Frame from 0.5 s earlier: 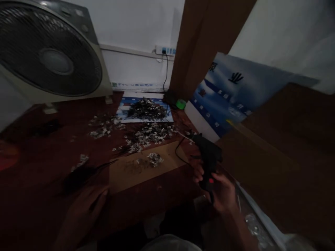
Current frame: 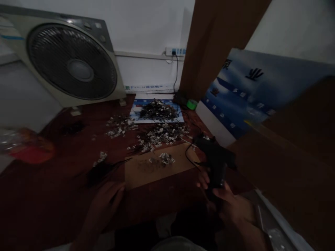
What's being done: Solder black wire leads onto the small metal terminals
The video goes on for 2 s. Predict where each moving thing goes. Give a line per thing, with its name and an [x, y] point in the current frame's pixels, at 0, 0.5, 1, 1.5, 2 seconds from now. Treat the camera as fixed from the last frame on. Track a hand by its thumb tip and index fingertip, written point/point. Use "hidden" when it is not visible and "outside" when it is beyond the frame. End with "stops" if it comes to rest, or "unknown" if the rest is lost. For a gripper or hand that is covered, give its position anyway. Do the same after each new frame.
black soldering gun: [217, 158] [220, 168] [219, 169] stops
left hand: [122, 189]/[125, 185] [147, 162]/[148, 160] [149, 161]/[148, 163] [148, 162]/[148, 162] [146, 162]/[150, 160]
right hand: [214, 187]/[208, 177] [209, 181]/[210, 186] [207, 179]/[207, 187] [207, 179]/[208, 187] [205, 180]/[208, 190]

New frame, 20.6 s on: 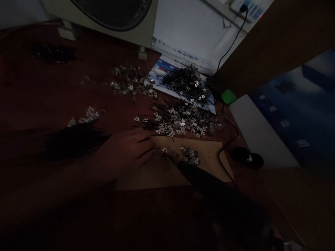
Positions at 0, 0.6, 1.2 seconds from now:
black soldering gun: hidden [233, 221] [221, 194]
left hand: [154, 148]/[154, 147] outside/[277, 208] unknown

